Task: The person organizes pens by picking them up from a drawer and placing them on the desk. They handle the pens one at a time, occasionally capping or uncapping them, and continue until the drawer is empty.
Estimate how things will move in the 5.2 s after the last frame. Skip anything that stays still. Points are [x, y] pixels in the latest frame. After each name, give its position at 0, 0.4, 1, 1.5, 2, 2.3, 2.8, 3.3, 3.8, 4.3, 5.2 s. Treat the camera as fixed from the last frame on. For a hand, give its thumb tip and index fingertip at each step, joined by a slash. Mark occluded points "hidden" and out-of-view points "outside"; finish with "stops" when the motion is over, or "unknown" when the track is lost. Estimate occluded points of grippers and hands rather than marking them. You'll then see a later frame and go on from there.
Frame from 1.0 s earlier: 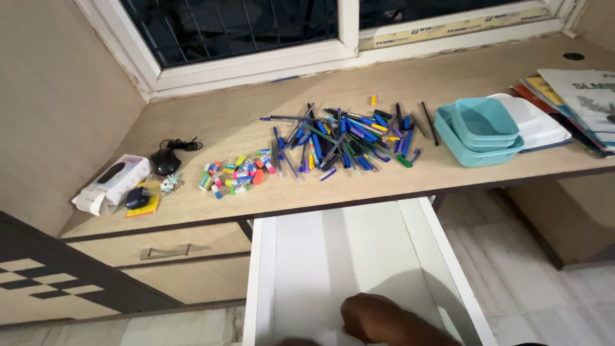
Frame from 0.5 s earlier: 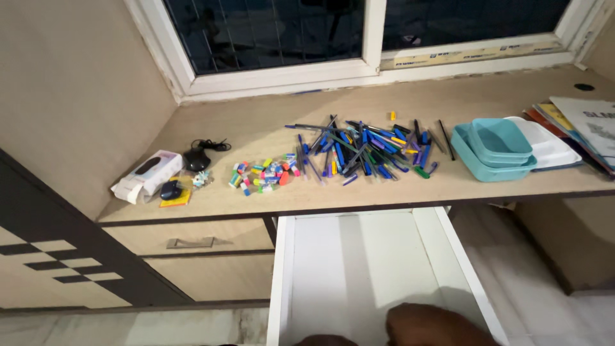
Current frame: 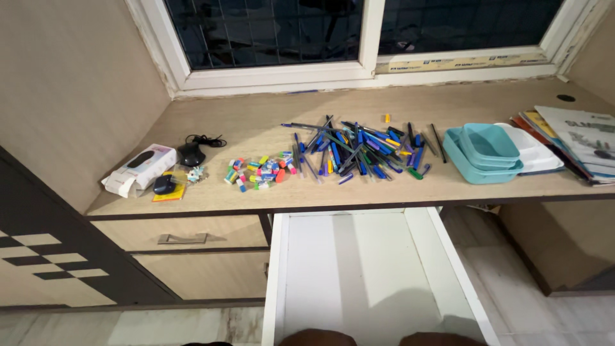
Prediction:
white drawer with wooden front and metal handle: [369, 288] [369, 288] [369, 288] [369, 288] [369, 288] [369, 288] [358, 280] [355, 258] [353, 238] [352, 230] [348, 223]
left hand: outside [321, 345]/[331, 334] outside/[330, 288] [337, 272]/[309, 234] [333, 275]/[326, 249] [320, 251]/[319, 227] [267, 256]/[259, 242] [266, 250]/[258, 241] [287, 238]/[258, 210] [298, 223]/[289, 196] [301, 221]/[293, 193]
right hand: [395, 332]/[393, 329] [408, 317]/[404, 306] outside/[371, 308] [370, 257]/[378, 224] [369, 252]/[366, 242] [358, 299]/[351, 290] [363, 330]/[361, 311] [351, 256]/[354, 224] [347, 226]/[351, 199] [343, 208]/[347, 194] [333, 212]/[338, 182]

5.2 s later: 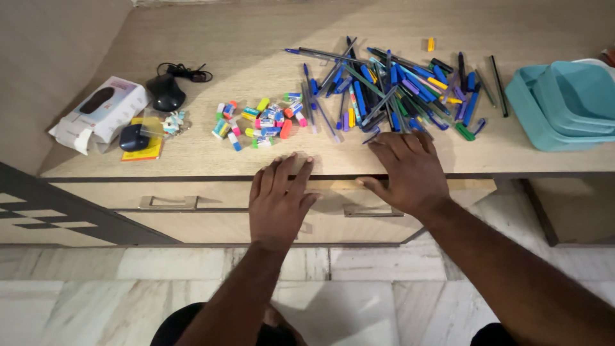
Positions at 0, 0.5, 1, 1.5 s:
left hand: [318, 196]/[309, 160] [315, 187]/[308, 159] [311, 203]/[307, 162] [317, 225]/[312, 168]
right hand: [362, 185]/[371, 145] [359, 187]/[370, 146] [373, 197]/[374, 149] [364, 325]/[362, 281]

